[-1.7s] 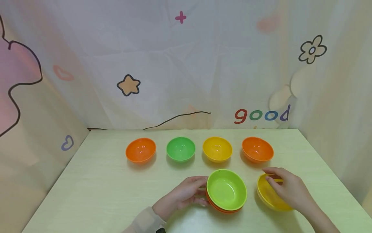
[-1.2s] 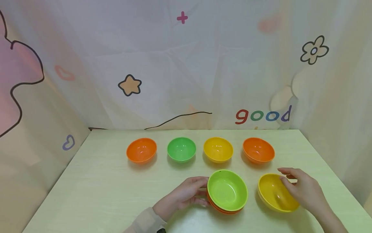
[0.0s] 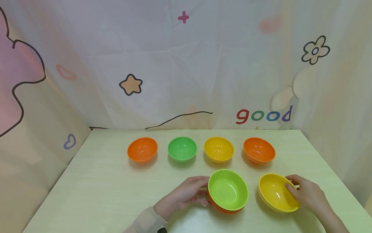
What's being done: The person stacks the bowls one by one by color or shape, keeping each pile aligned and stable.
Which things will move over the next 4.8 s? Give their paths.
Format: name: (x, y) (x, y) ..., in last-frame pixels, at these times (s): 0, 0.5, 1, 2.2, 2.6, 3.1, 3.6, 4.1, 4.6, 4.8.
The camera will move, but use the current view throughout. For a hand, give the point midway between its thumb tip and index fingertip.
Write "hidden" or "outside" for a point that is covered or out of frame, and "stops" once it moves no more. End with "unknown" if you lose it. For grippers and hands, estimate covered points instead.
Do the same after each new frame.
yellow plastic bowl: (279, 193) (278, 192) (278, 192) (279, 191) (278, 189) (276, 183) (271, 176) (266, 172) (256, 172) (253, 173)
right hand: (280, 177) (280, 179) (280, 179) (281, 177) (281, 176) (280, 171) (274, 165) (268, 161) (260, 159) (255, 160)

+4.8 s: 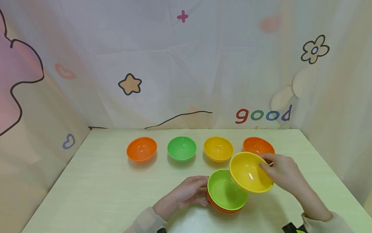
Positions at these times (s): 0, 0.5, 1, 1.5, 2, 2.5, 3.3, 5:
yellow plastic bowl: (252, 172) (243, 175) (237, 178) (234, 182) (232, 185) (230, 186) stops
right hand: (255, 160) (247, 162) (241, 164) (237, 166) (235, 168) stops

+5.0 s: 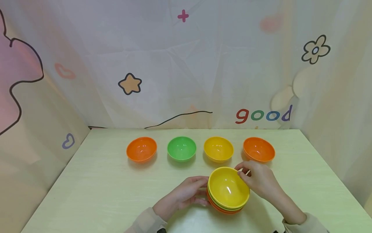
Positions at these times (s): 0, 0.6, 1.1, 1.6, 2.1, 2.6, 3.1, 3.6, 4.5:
right hand: (235, 169) (235, 169) (236, 168) (236, 169) (236, 167) (238, 165) (240, 167) (240, 172) (238, 176)

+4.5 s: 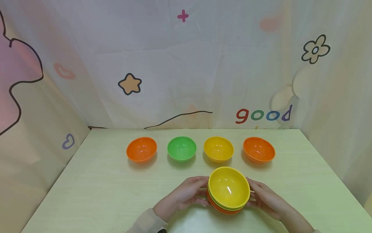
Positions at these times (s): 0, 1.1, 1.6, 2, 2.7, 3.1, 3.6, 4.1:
left hand: (211, 176) (210, 175) (192, 167) (169, 155) (136, 140) (128, 138) (131, 142) (135, 146)

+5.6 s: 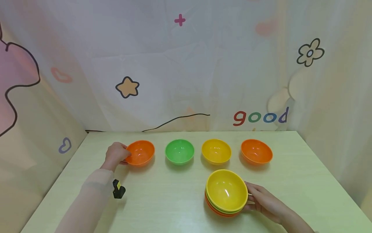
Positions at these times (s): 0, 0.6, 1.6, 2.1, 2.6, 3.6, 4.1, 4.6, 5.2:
orange plastic bowl: (139, 153) (140, 153) (140, 152) (142, 152) (151, 154) (183, 160) (197, 160) (211, 169) (221, 177)
left hand: (134, 150) (133, 151) (132, 149) (133, 147) (144, 146) (175, 147) (189, 147) (200, 152) (210, 160)

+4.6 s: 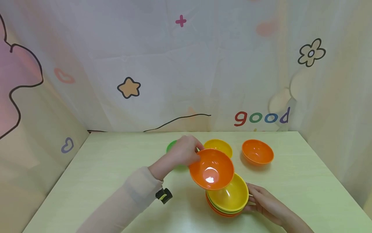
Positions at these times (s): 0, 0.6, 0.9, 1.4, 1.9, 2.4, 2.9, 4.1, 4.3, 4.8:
orange plastic bowl: (212, 169) (221, 177) (225, 182) (227, 186) stops
left hand: (201, 152) (211, 160) (213, 163) (216, 167) stops

